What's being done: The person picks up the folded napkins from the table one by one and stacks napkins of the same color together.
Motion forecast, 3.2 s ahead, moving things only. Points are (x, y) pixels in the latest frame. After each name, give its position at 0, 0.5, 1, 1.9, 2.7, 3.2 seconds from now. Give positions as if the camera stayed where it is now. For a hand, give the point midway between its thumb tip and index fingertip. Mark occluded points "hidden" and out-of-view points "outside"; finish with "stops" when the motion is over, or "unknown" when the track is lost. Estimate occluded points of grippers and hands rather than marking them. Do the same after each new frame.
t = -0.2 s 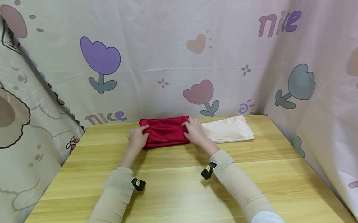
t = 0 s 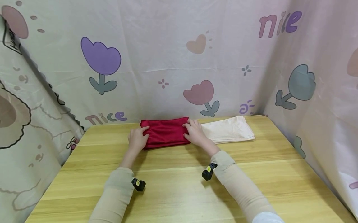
left hand: (144, 131) (145, 133) (145, 135) (143, 138) (131, 138) (131, 135)
right hand: (180, 130) (179, 131) (179, 131) (181, 132) (192, 129) (201, 127)

